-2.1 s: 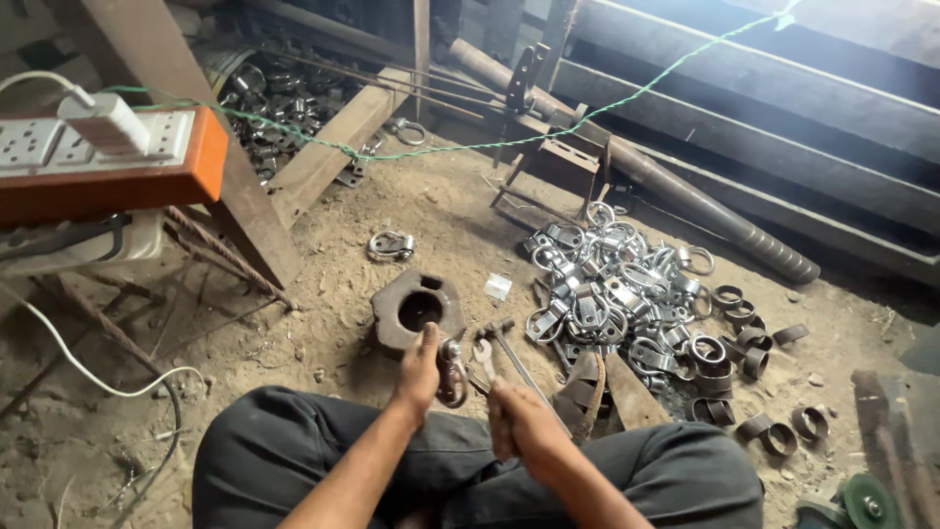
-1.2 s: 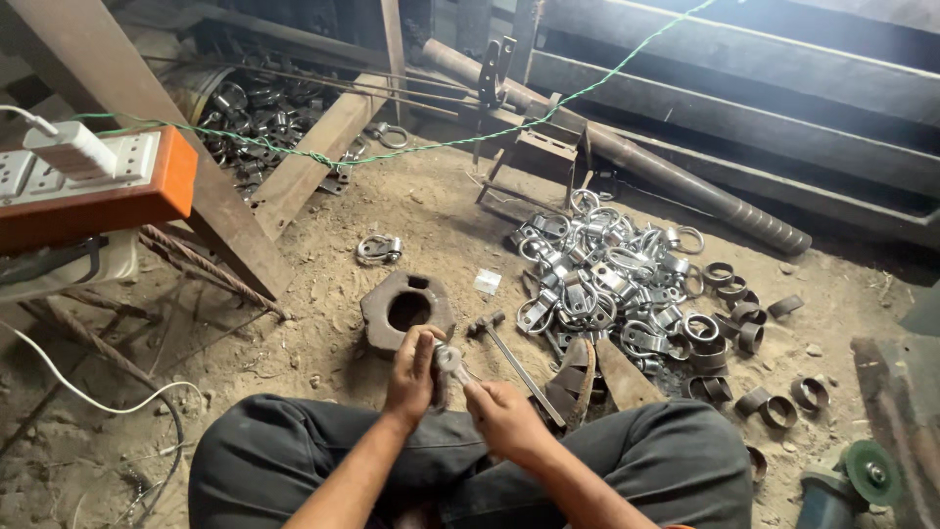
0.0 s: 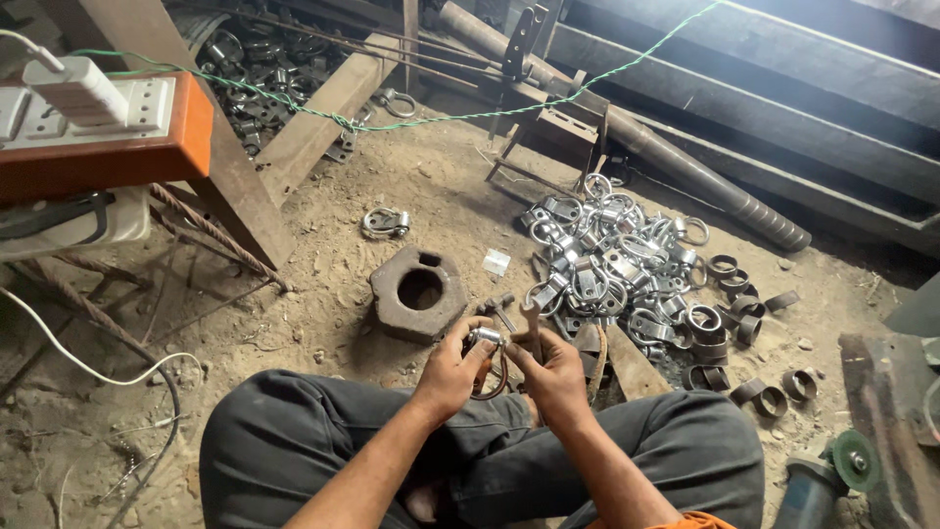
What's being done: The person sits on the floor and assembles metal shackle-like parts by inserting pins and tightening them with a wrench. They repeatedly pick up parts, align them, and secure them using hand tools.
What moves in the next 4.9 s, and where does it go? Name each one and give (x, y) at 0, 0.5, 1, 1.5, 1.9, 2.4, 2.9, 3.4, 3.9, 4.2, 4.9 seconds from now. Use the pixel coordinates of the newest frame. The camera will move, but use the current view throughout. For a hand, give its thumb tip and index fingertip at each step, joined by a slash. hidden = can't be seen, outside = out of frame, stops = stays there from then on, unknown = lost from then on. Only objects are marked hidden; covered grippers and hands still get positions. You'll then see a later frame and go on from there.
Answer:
U-shaped steel shackle bow: (489, 378) (489, 374) (491, 372) (489, 370) (490, 372) (475, 363) (450, 363) (458, 362) (449, 363) (456, 366) (462, 372)
steel strap bracket with rolled eye: (483, 342) (483, 341) (486, 338) (483, 337) (485, 339) (469, 335) (456, 343) (462, 343) (458, 341) (479, 350) (488, 354)
open-ended steel wrench: (535, 336) (543, 332) (540, 330) (540, 327) (541, 327) (527, 330) (547, 324) (505, 341) (544, 316) (522, 332) (533, 350)
steel shackle bolt: (489, 335) (491, 335) (494, 332) (491, 332) (493, 334) (471, 320) (462, 331) (468, 329) (463, 322) (492, 335) (505, 345)
small steel nut: (502, 341) (505, 341) (505, 340) (502, 340) (503, 341) (497, 339) (483, 345) stops
left hand: (489, 341)/(489, 323) (489, 340)/(490, 323) (489, 338)/(490, 322) (488, 336)/(489, 319) (488, 338)/(490, 321) (469, 323)/(469, 310) (443, 314)/(464, 331) (448, 316)/(468, 333) (445, 308)/(478, 323) (466, 319)/(509, 321) (469, 328)/(516, 319)
right hand: (509, 345)/(509, 342) (515, 340)/(517, 335) (511, 342)/(515, 327) (512, 342)/(518, 321) (510, 343)/(515, 322) (504, 341)/(504, 328) (545, 345)/(538, 320) (522, 356)/(511, 338) (533, 345)/(527, 336) (505, 349)/(503, 338) (523, 342)/(514, 347)

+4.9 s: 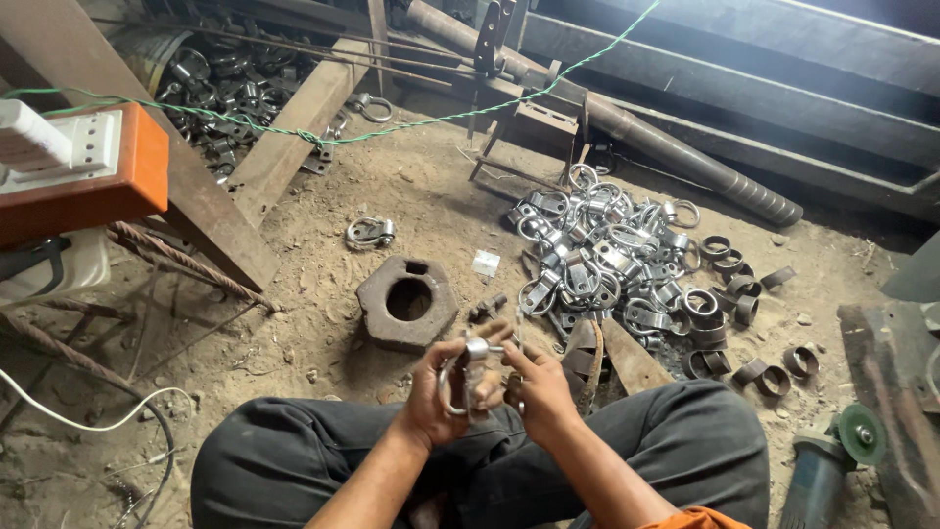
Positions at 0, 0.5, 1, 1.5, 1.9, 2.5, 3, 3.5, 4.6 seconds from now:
U-shaped steel shackle bow: (448, 385) (444, 361) (450, 368) (445, 375) (441, 380) (436, 389) stops
steel strap bracket with rolled eye: (474, 363) (457, 352) (463, 350) (513, 313) (462, 334) (432, 312) (436, 307) (441, 312) (432, 331)
open-ended steel wrench: (523, 353) (500, 345) (494, 343) (548, 328) (497, 348) (513, 336) (482, 367) stops
small metal-handled hammer: (489, 310) (489, 310) (489, 310) (489, 310) (489, 310) (489, 310) (489, 310) (489, 310) (508, 331)
left hand: (452, 338)/(502, 323) (437, 325)/(454, 307) (450, 346)/(457, 305) (453, 356)/(447, 322) (464, 335)/(472, 344) (428, 317)/(442, 318) (428, 329)/(443, 317) (427, 332)/(444, 314) (435, 338)/(440, 356)
right hand: (513, 344)/(505, 349) (485, 361)/(490, 373) (484, 362)/(491, 376) (519, 327)/(516, 336) (475, 356)/(473, 363) (501, 347)/(495, 340) (499, 351)/(492, 344) outside (520, 364)/(524, 344)

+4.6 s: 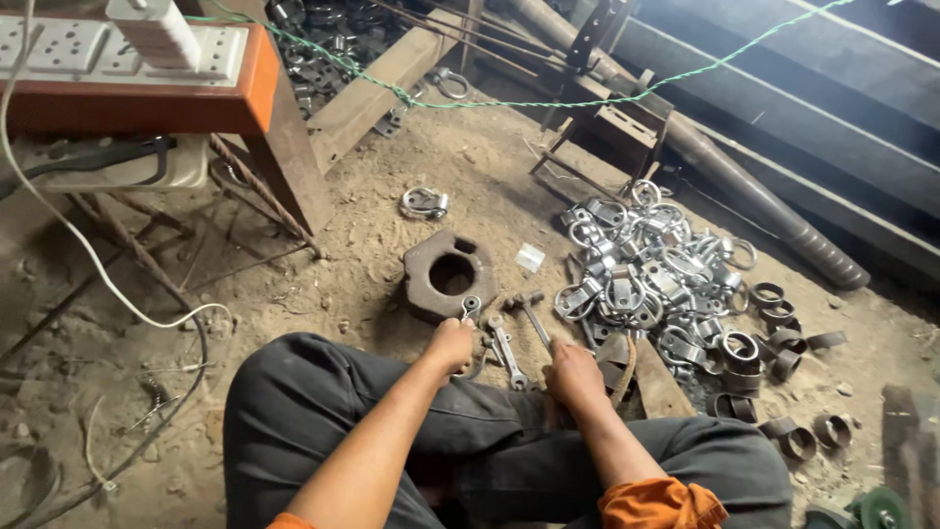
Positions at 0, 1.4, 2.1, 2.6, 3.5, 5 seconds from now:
steel strap bracket with rolled eye: (468, 313) (471, 307) (479, 305) (484, 313) (466, 310) (438, 300)
small metal-handled hammer: (540, 331) (508, 316) (553, 328) (557, 334) (518, 318) (603, 366)
left hand: (470, 320)/(470, 339) (474, 325)/(471, 332) (475, 314)/(491, 323) (474, 309)/(487, 330) (478, 317)/(477, 347) (447, 302)/(457, 316)
right hand: (546, 365)/(554, 346) (527, 362)/(524, 351) (552, 361)/(559, 347) (542, 362)/(550, 351) (541, 357)/(536, 335) (544, 374)/(556, 356)

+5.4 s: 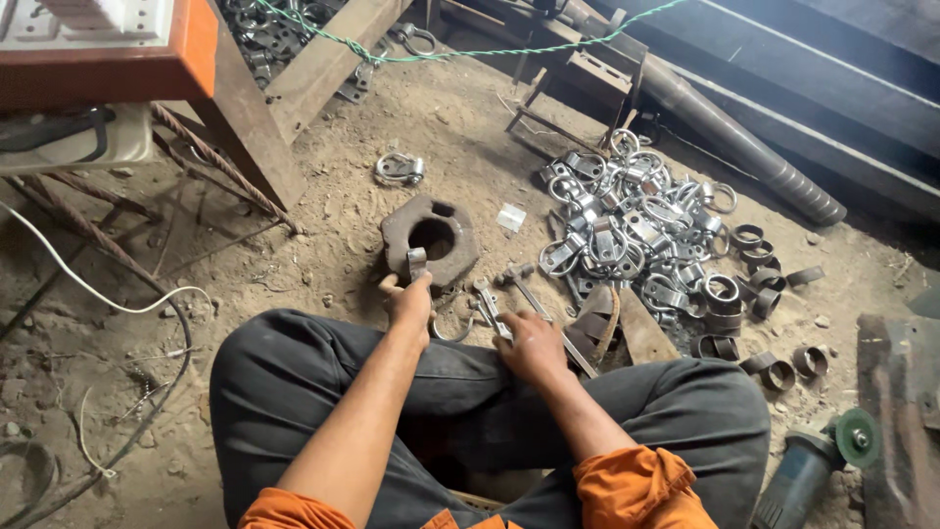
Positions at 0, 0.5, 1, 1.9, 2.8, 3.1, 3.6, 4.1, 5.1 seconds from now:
U-shaped steel shackle bow: (452, 325) (452, 325) (466, 314) (496, 286) (445, 236) (431, 229) (444, 240) (442, 236) (459, 229)
steel strap bracket with rolled eye: (417, 266) (420, 272) (432, 272) (474, 328) stops
small metal-handled hammer: (540, 313) (540, 313) (540, 313) (540, 313) (594, 229) (822, 149) (533, 207) (743, 82) (537, 294)
left hand: (430, 274)/(402, 276) (431, 286)/(389, 278) (421, 282)/(424, 270) (474, 273)/(478, 277) (437, 233)/(435, 232) (427, 234)/(425, 236) (433, 239)/(431, 234) (434, 242)/(432, 236) (436, 221)/(450, 226)
right hand: (497, 340)/(499, 321) (475, 341)/(465, 339) (486, 306)/(480, 300) (555, 281)/(550, 263) (564, 270)/(553, 273) (755, 262)/(703, 238) (520, 274)/(505, 294) (628, 254)/(593, 263) (549, 322)/(547, 320)

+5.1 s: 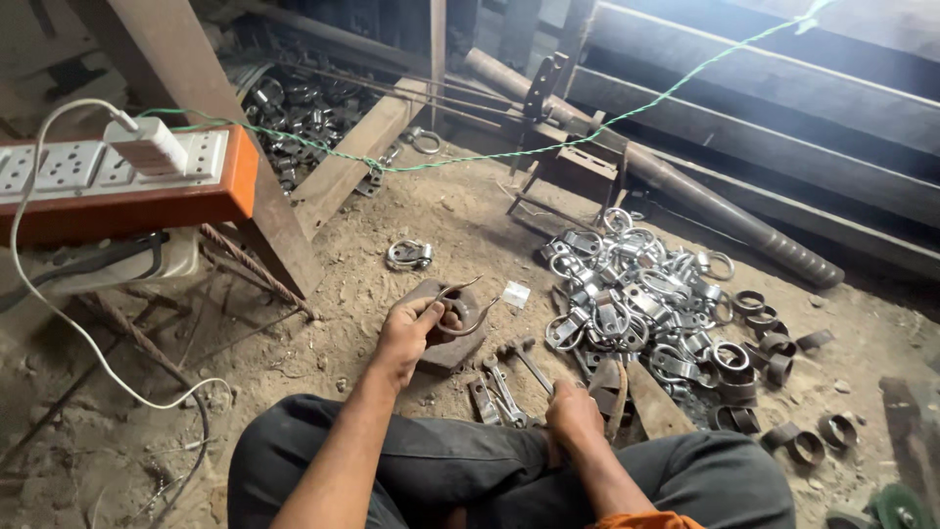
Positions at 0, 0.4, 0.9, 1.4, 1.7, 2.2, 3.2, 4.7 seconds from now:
U-shaped steel shackle bow: (461, 312) (502, 355) (462, 356) (469, 341) (468, 345) (473, 338) (470, 338) (513, 386)
steel strap bracket with rolled eye: (483, 403) (483, 403) (483, 403) (483, 403) (483, 403) (483, 403) (483, 403) (541, 348)
small metal-handled hammer: (536, 372) (525, 367) (498, 356) stops
left hand: (441, 304)/(454, 308) (472, 347)/(485, 343) (466, 345)/(459, 328) (462, 318)/(461, 319) (453, 320)/(460, 317) (453, 320)/(463, 315) (448, 319)/(458, 313) (511, 360)/(518, 358)
right hand: (557, 396)/(556, 393) (528, 371)/(520, 351) (510, 373)/(504, 367) (510, 418)/(515, 407) (506, 411)/(512, 404) (491, 406)/(496, 400) (472, 429)/(494, 415) (528, 353)/(536, 354)

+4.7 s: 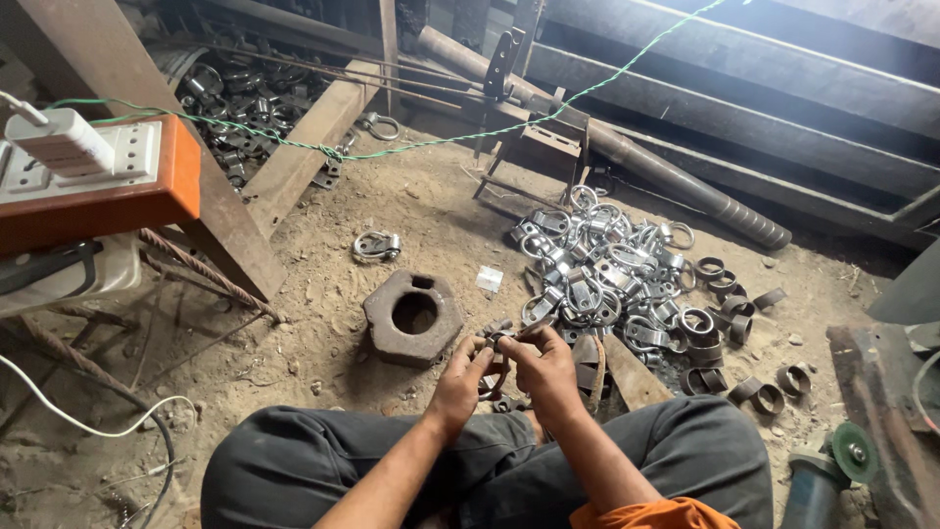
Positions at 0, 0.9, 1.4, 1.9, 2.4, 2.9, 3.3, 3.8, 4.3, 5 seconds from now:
U-shaped steel shackle bow: (492, 376) (496, 385) (480, 373) (483, 372) (484, 369) (482, 371) (477, 370) (474, 376) (473, 372) (484, 368)
steel strap bracket with rolled eye: (517, 334) (509, 329) (487, 308) (486, 306) (481, 306) (480, 309) (482, 311) (473, 310) (468, 308) (452, 323)
steel shackle bolt: hidden hidden (510, 334) (502, 340) (506, 335) (501, 337) (496, 336) (488, 332) (485, 330) (467, 329)
left hand: (488, 350)/(495, 347) (504, 362)/(505, 341) (480, 342)/(486, 329) (475, 338)/(484, 325) (477, 343)/(481, 321) (483, 350)/(482, 327) (482, 348)/(477, 322) (475, 341)/(477, 326) (475, 338)/(472, 324) (444, 321)/(484, 328)
right hand: (505, 342)/(514, 341) (520, 329)/(515, 344) (529, 339)/(525, 325) (517, 341)/(519, 326) (517, 340)/(523, 327) (508, 342)/(513, 339) (495, 353)/(500, 339) (486, 357)/(499, 332) (487, 356)/(493, 332) (497, 346)/(487, 330)

